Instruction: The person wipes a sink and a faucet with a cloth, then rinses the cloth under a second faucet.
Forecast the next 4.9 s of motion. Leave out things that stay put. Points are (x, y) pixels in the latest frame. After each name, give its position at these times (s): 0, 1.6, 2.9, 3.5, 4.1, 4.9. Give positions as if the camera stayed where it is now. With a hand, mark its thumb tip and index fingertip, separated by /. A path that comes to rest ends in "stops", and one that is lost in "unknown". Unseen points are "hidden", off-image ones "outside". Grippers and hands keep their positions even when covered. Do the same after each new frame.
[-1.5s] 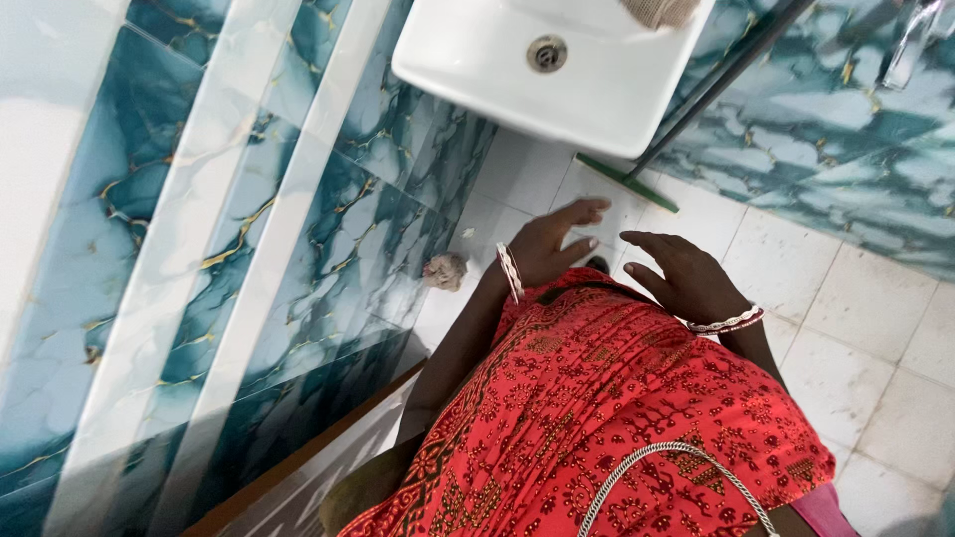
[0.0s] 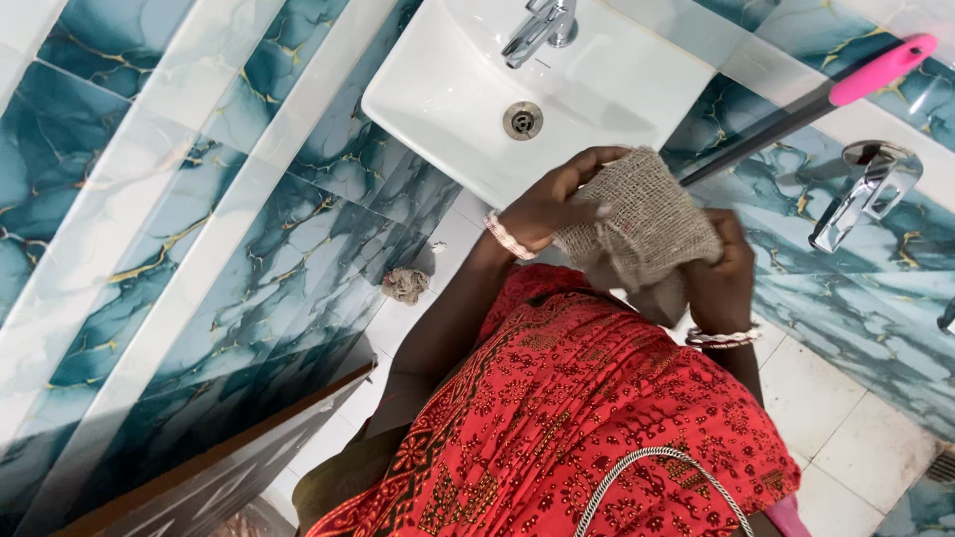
beige woven burlap cloth: (639, 227) (575, 2) (575, 18) (565, 19) stops
left hand: (609, 214)/(628, 155) outside (600, 11)/outside outside outside outside
right hand: (674, 242)/(688, 222) outside outside outside (594, 7)/outside outside

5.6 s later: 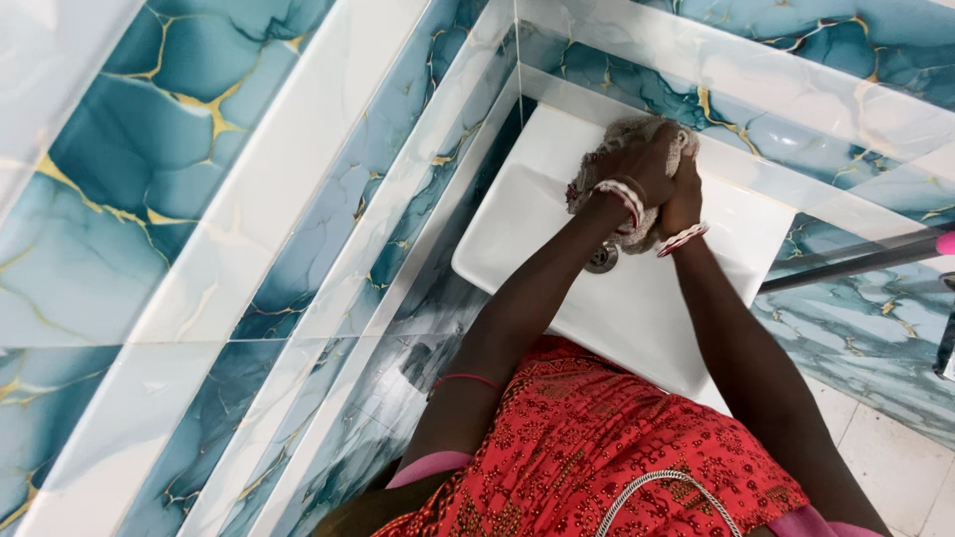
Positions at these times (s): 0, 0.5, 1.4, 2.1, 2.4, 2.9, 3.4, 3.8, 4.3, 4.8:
left hand: (668, 180)/(668, 140) (685, 162)/(671, 142) (664, 157)/(620, 130) (647, 206)/(607, 157) (637, 194)/(611, 142) (644, 200)/(621, 138) (647, 198)/(604, 141) (632, 194)/(617, 146) (631, 195)/(609, 156) (638, 158)/(629, 130)
right hand: (694, 151)/(658, 144) (664, 191)/(674, 162) (666, 175)/(652, 152) (657, 147)/(647, 122) (644, 126)/(627, 132) (657, 176)/(672, 150) (667, 121)/(634, 135) (682, 132)/(641, 136) (674, 156)/(654, 141) (672, 137)/(646, 139)

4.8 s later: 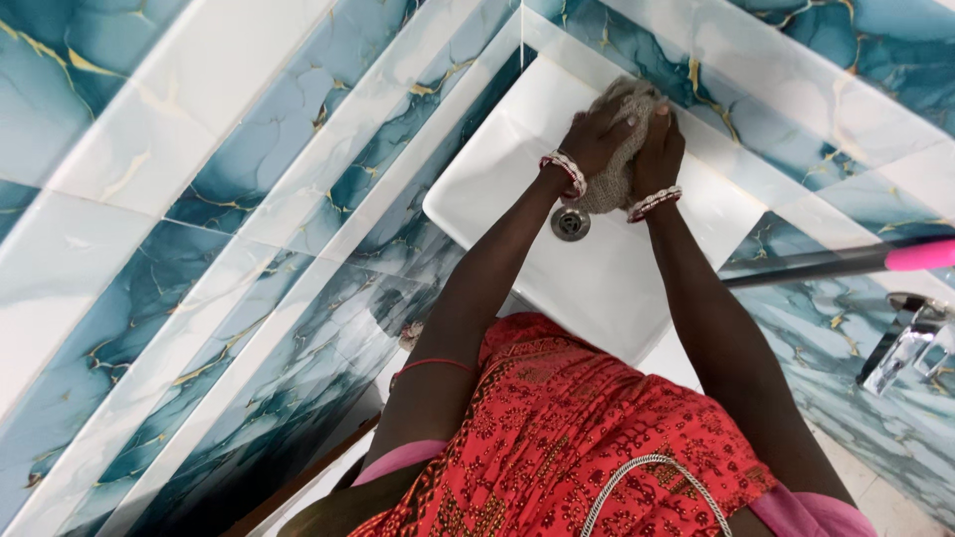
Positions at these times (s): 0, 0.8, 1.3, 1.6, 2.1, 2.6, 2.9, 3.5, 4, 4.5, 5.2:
left hand: (631, 127)/(630, 96) (636, 118)/(608, 90) (622, 138)/(624, 97) (624, 136)/(613, 99) (636, 109)/(620, 87) (630, 137)/(630, 93) (641, 112)/(630, 93) (626, 139)/(624, 101) (642, 99)/(630, 81) (625, 143)/(619, 109) (630, 118)/(631, 98)
right hand: (665, 107)/(642, 107) (656, 95)/(636, 102) (635, 136)/(666, 112) (637, 120)/(643, 106) (672, 108)/(634, 121) (649, 140)/(653, 122) (662, 106)/(642, 108) (634, 153)/(659, 136) (660, 114)/(649, 105) (642, 144)/(648, 128) (636, 128)/(659, 103)

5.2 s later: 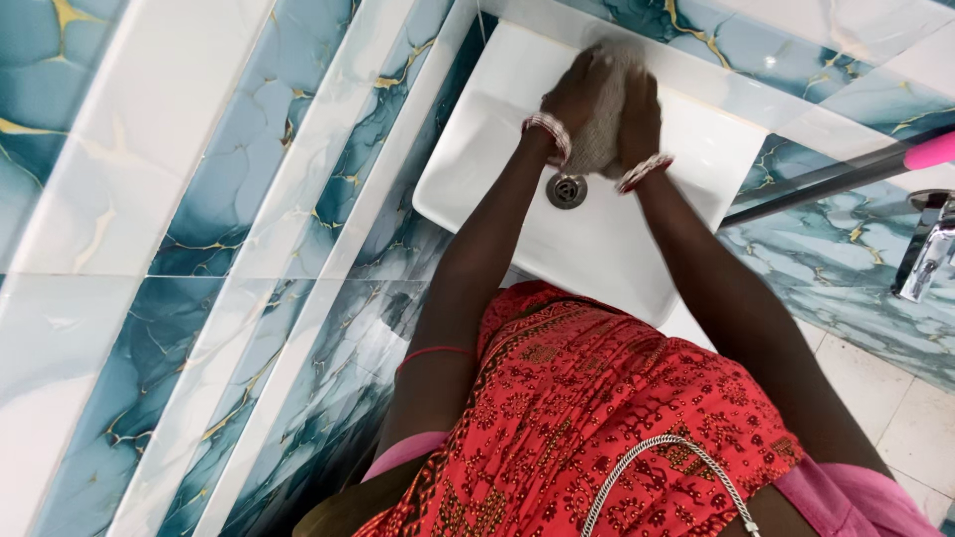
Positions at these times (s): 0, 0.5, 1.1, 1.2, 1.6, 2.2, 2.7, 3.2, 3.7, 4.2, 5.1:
beige woven burlap cloth: (604, 112) (606, 113) (595, 122) (595, 116) (593, 135) (785, 413) (873, 459) outside outside outside outside
left hand: (604, 72)/(601, 52) (616, 83)/(617, 57) (583, 104)/(585, 84) (580, 93)/(583, 80) (553, 103)/(540, 93) (735, 372)/(751, 342) (813, 403)/(854, 373) outside outside outside outside
right hand: (614, 81)/(632, 50) (627, 85)/(634, 67) (601, 106)/(643, 81) (604, 101)/(647, 63) (617, 158)/(656, 86) (832, 439)/(850, 396) (916, 492)/outside outside outside outside outside

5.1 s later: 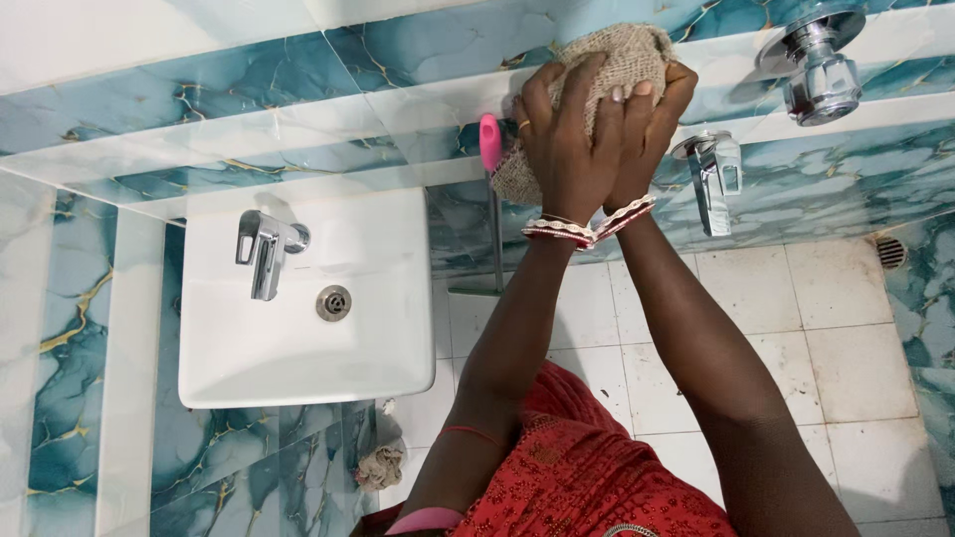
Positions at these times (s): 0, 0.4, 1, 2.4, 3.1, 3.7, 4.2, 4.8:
beige woven burlap cloth: (597, 92) (603, 89) (595, 96) (609, 118) (597, 108) (607, 93) (598, 94) (616, 97)
left hand: (614, 100)/(598, 60) (584, 101)/(561, 71) (568, 114)/(551, 86) (590, 117)/(581, 85) (576, 112)/(535, 116) (579, 125)/(556, 83) (612, 110)/(594, 59) (572, 122)/(554, 90)
right hand: (645, 88)/(649, 73) (620, 87)/(645, 53) (593, 87)/(630, 57) (676, 97)/(672, 106) (625, 91)/(669, 86) (588, 130)/(600, 79) (602, 103)/(640, 75) (581, 140)/(584, 81)

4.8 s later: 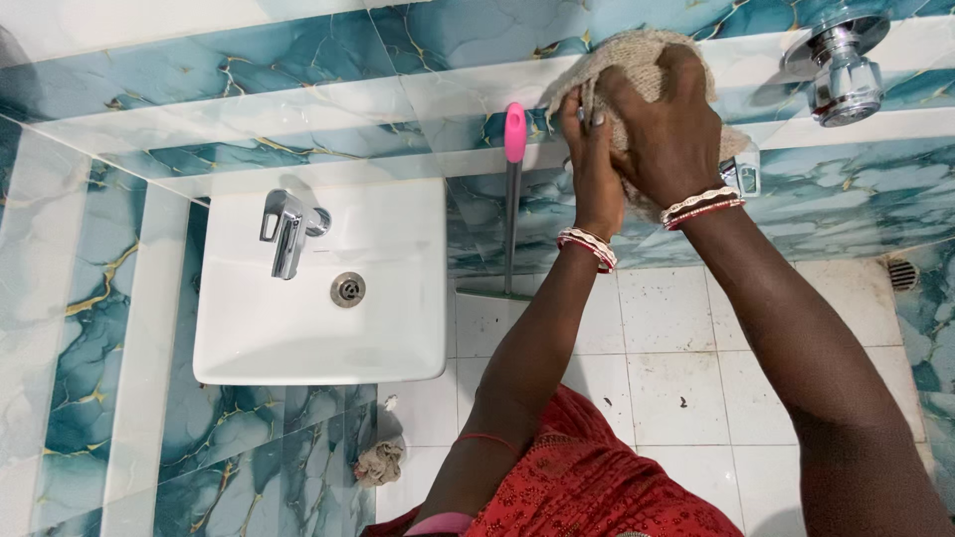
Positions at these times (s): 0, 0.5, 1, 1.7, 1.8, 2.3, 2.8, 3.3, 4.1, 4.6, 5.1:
beige woven burlap cloth: (642, 92) (626, 93) (629, 90) (621, 91) (615, 94) (646, 97) (640, 109) (914, 147) (836, 99) (831, 74) (812, 95)
left hand: (597, 116)/(579, 86) (639, 95)/(625, 54) (626, 98)/(607, 63) (638, 100)/(617, 61) (650, 103)/(634, 62) (590, 123)/(581, 94) (627, 163)/(609, 135) (825, 260)/(849, 213) (863, 103)/(841, 41) (748, 144)/(773, 132) (909, 89)/(854, 25)
right hand: (604, 134)/(612, 75) (633, 95)/(669, 61) (622, 100)/(655, 51) (629, 93)/(666, 58) (649, 90)/(670, 60) (605, 138)/(600, 94) (649, 137)/(670, 105) (925, 185)/outside (868, 43)/(882, 46) (781, 107)/(834, 38) (867, 46)/(876, 36)

